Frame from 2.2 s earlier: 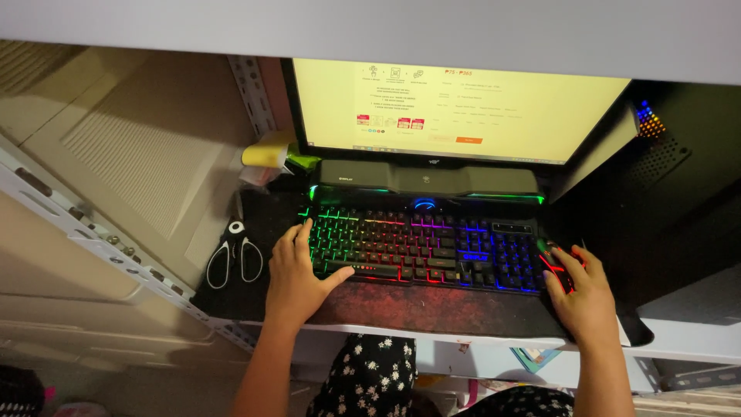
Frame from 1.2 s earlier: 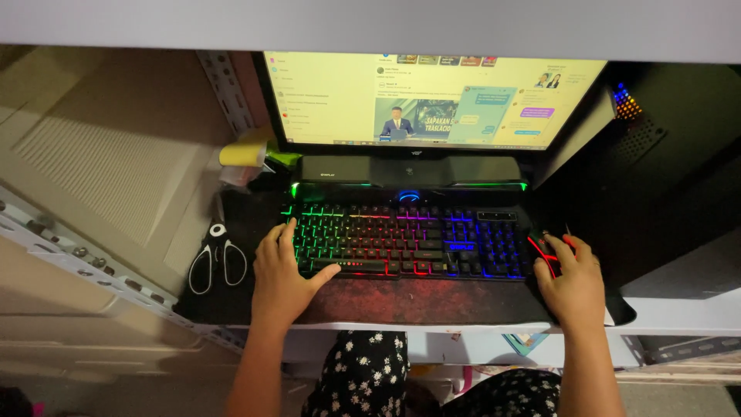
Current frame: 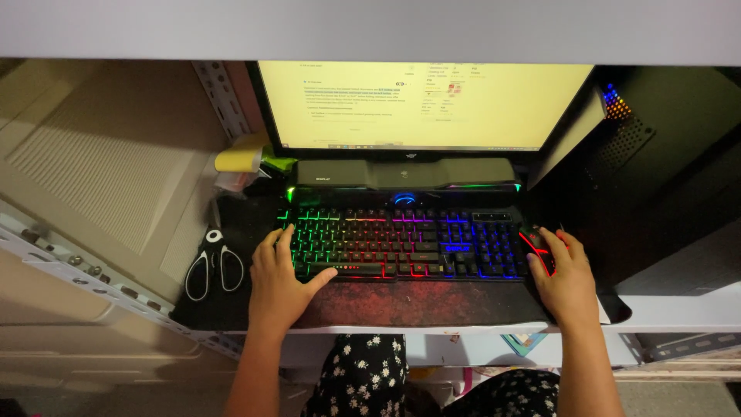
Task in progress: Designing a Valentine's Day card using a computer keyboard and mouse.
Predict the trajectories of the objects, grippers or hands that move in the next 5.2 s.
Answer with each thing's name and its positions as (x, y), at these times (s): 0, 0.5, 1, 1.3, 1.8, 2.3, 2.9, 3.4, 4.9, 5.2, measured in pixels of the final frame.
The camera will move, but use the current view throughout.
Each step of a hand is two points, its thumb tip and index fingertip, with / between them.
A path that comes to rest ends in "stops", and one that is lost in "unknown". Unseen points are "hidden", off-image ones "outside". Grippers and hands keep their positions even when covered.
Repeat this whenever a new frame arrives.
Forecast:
left hand: (336, 272)/(290, 225) (336, 271)/(291, 224) (336, 273)/(294, 228) (335, 272)/(297, 233) (333, 272)/(296, 239) stops

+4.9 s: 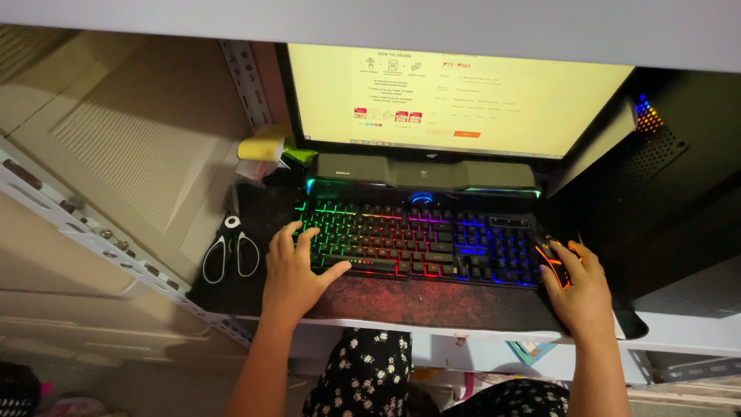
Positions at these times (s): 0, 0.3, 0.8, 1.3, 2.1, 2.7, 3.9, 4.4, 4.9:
black computer mouse with glowing lines: (557, 259) (557, 265) (557, 265) (557, 264) (557, 263) (560, 261) (554, 262) (554, 268) (557, 276)
right hand: (546, 270)/(555, 244) (551, 276)/(556, 251) (551, 275)/(554, 249) (552, 275)/(554, 248) (554, 273)/(560, 247) (550, 269)/(560, 244) (545, 268)/(553, 242) (544, 275)/(550, 251) (553, 285)/(556, 259)

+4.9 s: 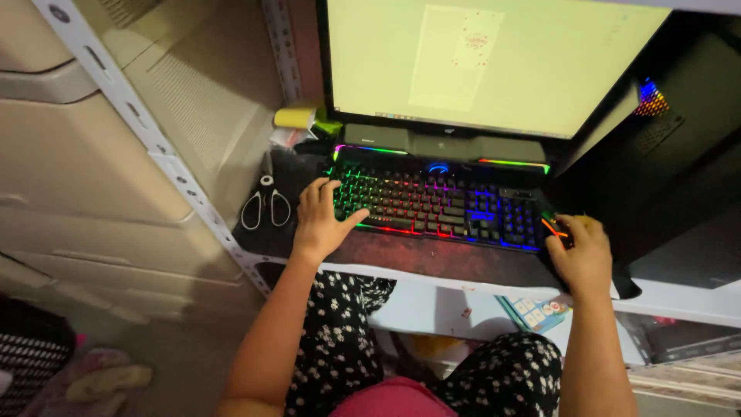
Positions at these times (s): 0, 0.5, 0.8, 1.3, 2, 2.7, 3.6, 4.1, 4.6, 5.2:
black computer mouse with glowing lines: (558, 232) (560, 235) (559, 237) (560, 232) (560, 231) (560, 233) (570, 228) (576, 230) (568, 227) (564, 228)
left hand: (364, 213)/(338, 185) (367, 217)/(339, 187) (366, 218)/(338, 187) (367, 214)/(339, 183) (366, 215)/(339, 181) (367, 212)/(340, 181) (372, 191)/(346, 167) (382, 189)/(355, 167) (385, 197)/(348, 171) (377, 206)/(346, 178)
right hand: (554, 239)/(558, 217) (554, 241)/(559, 219) (553, 242)/(559, 219) (553, 241)/(559, 218) (554, 238)/(559, 215) (553, 239)/(559, 218) (565, 235)/(573, 211) (564, 241)/(577, 218) (558, 235)/(568, 212) (553, 233)/(565, 213)

